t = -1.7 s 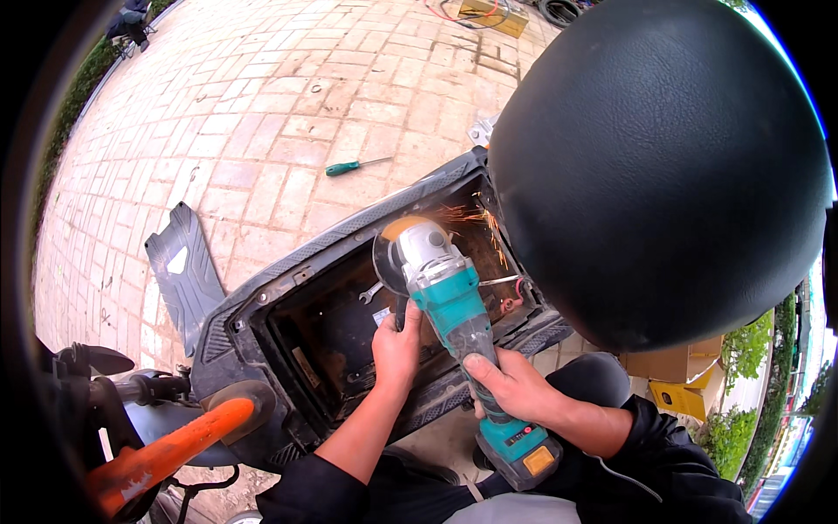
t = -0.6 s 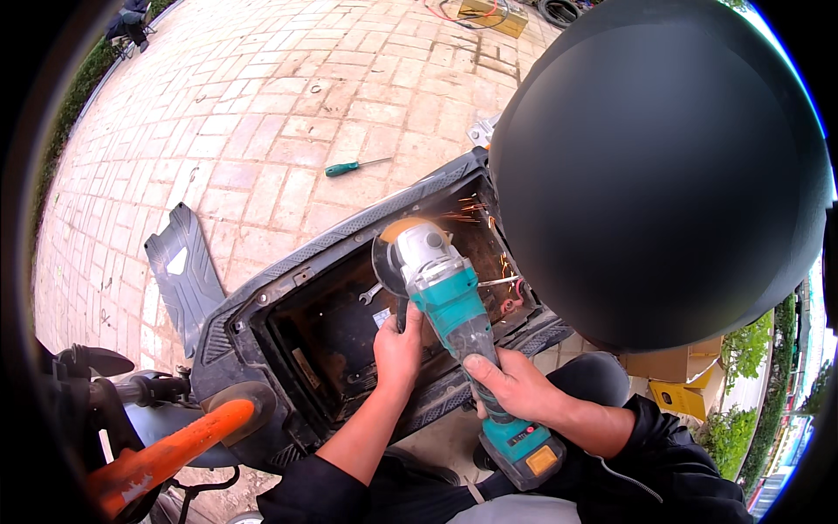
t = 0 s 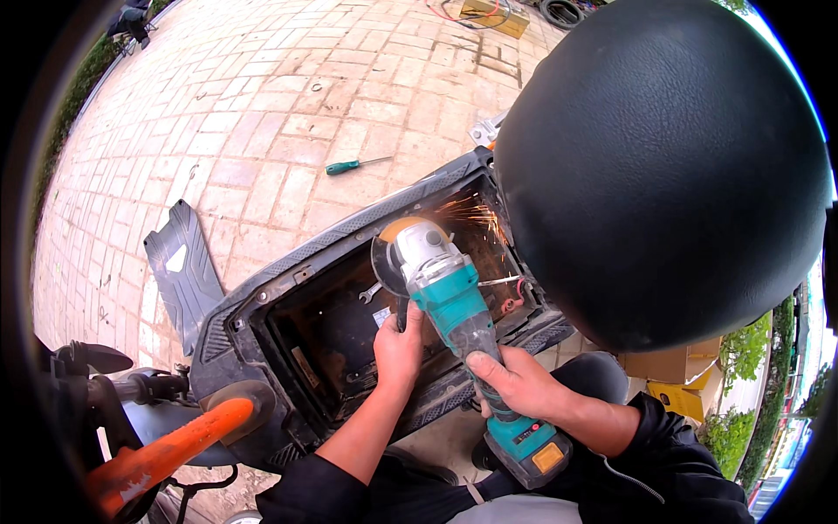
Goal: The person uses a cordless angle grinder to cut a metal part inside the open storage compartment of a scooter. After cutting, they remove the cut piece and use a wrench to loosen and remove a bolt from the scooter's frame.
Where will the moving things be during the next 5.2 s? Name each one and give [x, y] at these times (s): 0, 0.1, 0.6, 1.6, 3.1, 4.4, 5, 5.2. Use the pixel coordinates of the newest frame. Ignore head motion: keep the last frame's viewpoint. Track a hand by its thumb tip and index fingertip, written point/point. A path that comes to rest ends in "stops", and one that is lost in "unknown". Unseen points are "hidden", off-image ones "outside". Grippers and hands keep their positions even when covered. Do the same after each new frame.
teal cordless angle grinder: [466, 331] [466, 331] [468, 332] [470, 330] [466, 332] [466, 332] [487, 343] [494, 373]
thin black metal bar: [402, 314] [402, 314] [404, 315] [405, 314] [404, 314] [404, 313] [394, 314] [376, 305]
left hand: [416, 302]/[415, 327] [415, 301]/[414, 327] [418, 304]/[416, 326] [420, 302]/[419, 326] [417, 302]/[419, 331] [417, 299]/[421, 329] [407, 313]/[403, 321] [388, 310]/[379, 315]
right hand: [471, 356]/[473, 380] [471, 355]/[472, 379] [472, 356]/[472, 378] [473, 356]/[472, 375] [470, 356]/[472, 377] [469, 356]/[472, 376] [496, 386]/[486, 390] [510, 415]/[495, 412]

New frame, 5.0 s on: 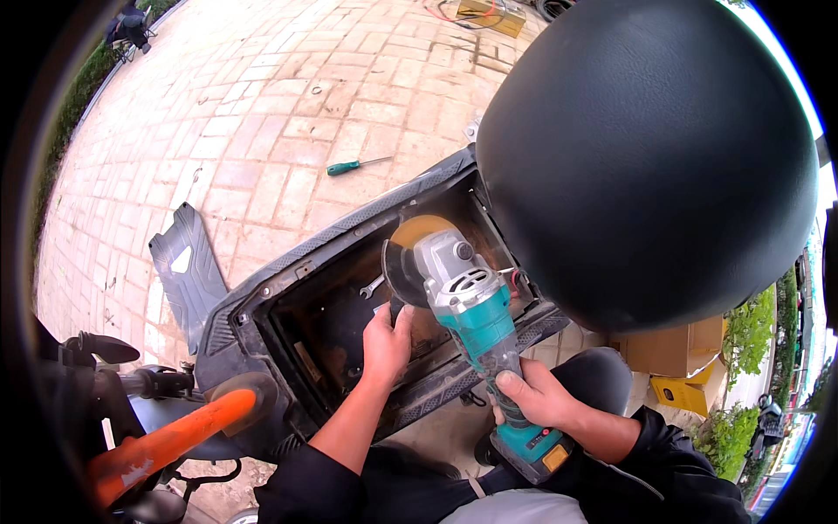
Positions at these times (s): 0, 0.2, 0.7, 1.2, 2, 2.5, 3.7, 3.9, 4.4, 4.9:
teal cordless angle grinder: [484, 334] [491, 363] [495, 385] [505, 379] [499, 381] [498, 373] [528, 385] [529, 396] [515, 404] [517, 392]
thin black metal bar: [395, 309] [378, 299] [312, 256] [360, 262] [349, 259] [299, 248] [251, 219] hidden hidden hidden
left hand: [408, 307]/[404, 316] [389, 303]/[380, 309] [324, 301]/[327, 298] [349, 301]/[345, 282] [333, 295]/[325, 277] [300, 298]/[295, 287] [252, 185]/[243, 183] [323, 198]/[321, 211] [336, 189]/[334, 211] [353, 274]/[342, 262]
right hand: [493, 376]/[484, 381] [507, 405]/[494, 404] [516, 430]/[499, 428] [529, 428]/[509, 428] [519, 428]/[500, 423] [520, 424]/[499, 422] [546, 440]/[512, 426] [545, 446]/[517, 430] [533, 450]/[511, 444] [530, 446]/[513, 441]

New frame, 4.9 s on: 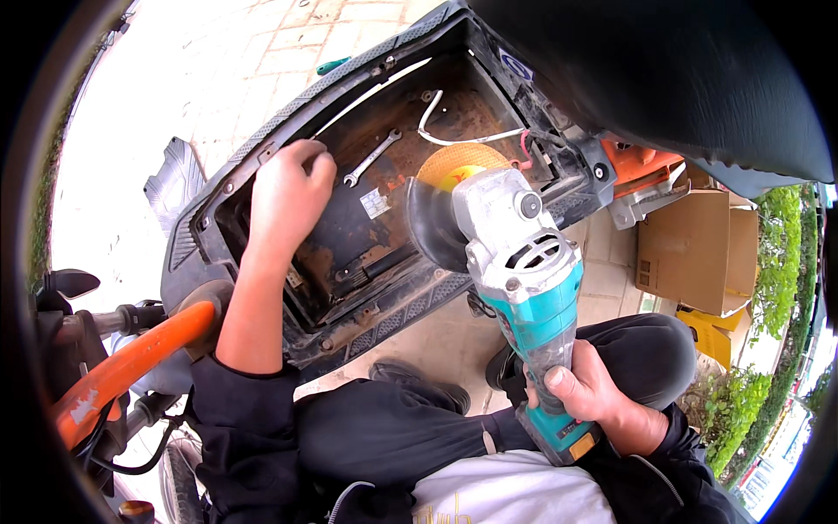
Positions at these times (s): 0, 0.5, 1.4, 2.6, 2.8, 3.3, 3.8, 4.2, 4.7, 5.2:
teal cordless angle grinder: [534, 301] [541, 303] [539, 298] [583, 267] [589, 265] [567, 282] stops
left hand: [323, 153]/[314, 144] [354, 146]/[326, 122] [361, 138]/[332, 124] [360, 139]/[334, 128] [361, 138]/[335, 132] [357, 135]/[335, 119] [359, 132]/[335, 121] [357, 131]/[333, 127] stops
right hand: [546, 380]/[526, 368] [536, 397]/[533, 364] [534, 392]/[530, 358] [578, 309]/[580, 306] [583, 303]/[589, 303] [422, 183]/[411, 145] [408, 116]/[399, 86] [400, 116]/[396, 93] [392, 116]/[392, 101] [393, 107]/[388, 92]

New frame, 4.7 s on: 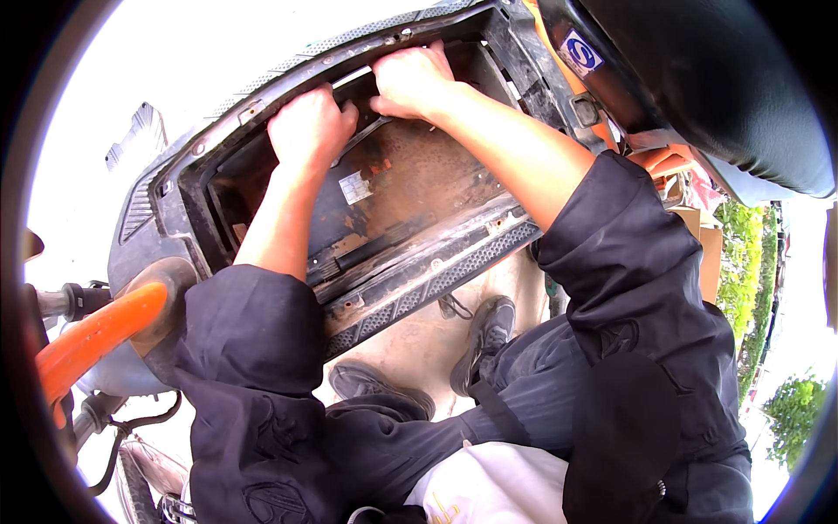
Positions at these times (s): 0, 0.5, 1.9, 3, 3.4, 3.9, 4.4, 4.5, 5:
left hand: [351, 105]/[326, 105] [349, 100]/[329, 98] [335, 124]/[313, 97] [316, 18]/[311, 34] [340, 51]/[331, 71] [342, 50]/[335, 70] [344, 45]/[328, 54] [351, 71]/[345, 38] [367, 63]/[352, 29]
right hand: [387, 98]/[389, 83] [392, 89]/[388, 73] [385, 89]/[383, 86] [378, 85]/[377, 79] [374, 95]/[373, 93] [378, 97]/[377, 93] [382, 94]/[368, 69] [394, 96]/[376, 67] [391, 105]/[379, 74]

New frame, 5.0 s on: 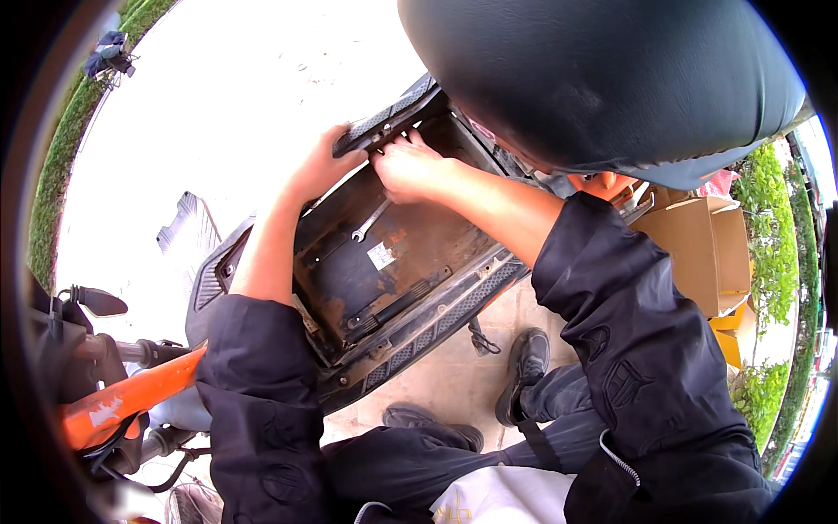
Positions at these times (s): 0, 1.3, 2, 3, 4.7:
silver wrench: [372, 219] [372, 219] [372, 219] [383, 214] [399, 170]
left hand: [365, 155]/[347, 126] [338, 167]/[340, 153] [353, 182]/[362, 179] [378, 235]/[366, 226] [370, 153]/[371, 131]
right hand: [394, 183]/[380, 158] [414, 123]/[409, 118] [411, 145]/[409, 155] [421, 158]/[423, 143] [394, 167]/[392, 179]

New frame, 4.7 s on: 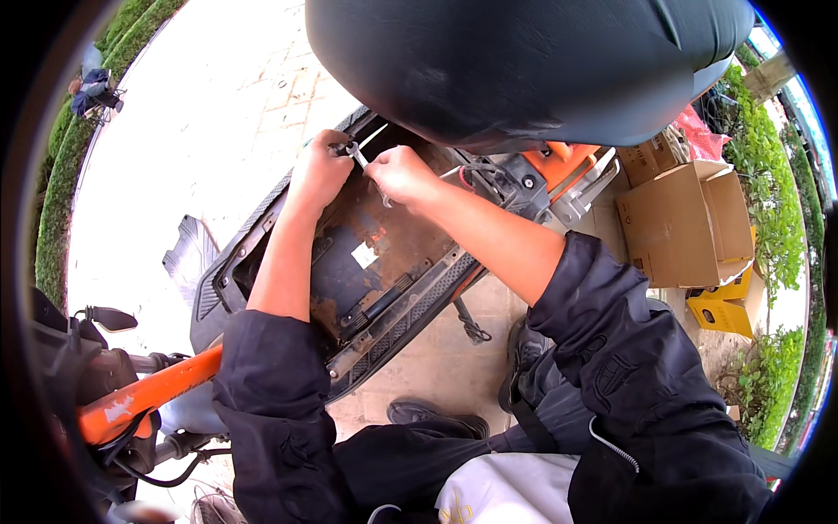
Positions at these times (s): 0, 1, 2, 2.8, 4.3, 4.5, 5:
silver wrench: [369, 173] [408, 252] [408, 252] [408, 252] hidden hidden hidden
ribbed black bracket with metal ends: [382, 304] [382, 304] [382, 304] [382, 304] [396, 300] [394, 302] [289, 241]
left hand: [341, 160]/[341, 140] [319, 241]/[317, 244] [308, 251]/[314, 248] [336, 277]/[334, 269] [391, 312]/[381, 302] [391, 304]/[384, 297] [297, 255]/[294, 252]
right hand: [365, 171]/[365, 182] [385, 234]/[379, 231] [628, 215]/[633, 208] [604, 271]/[605, 252] [594, 274]/[605, 258] [597, 274]/[607, 259] [517, 313]/[495, 292]

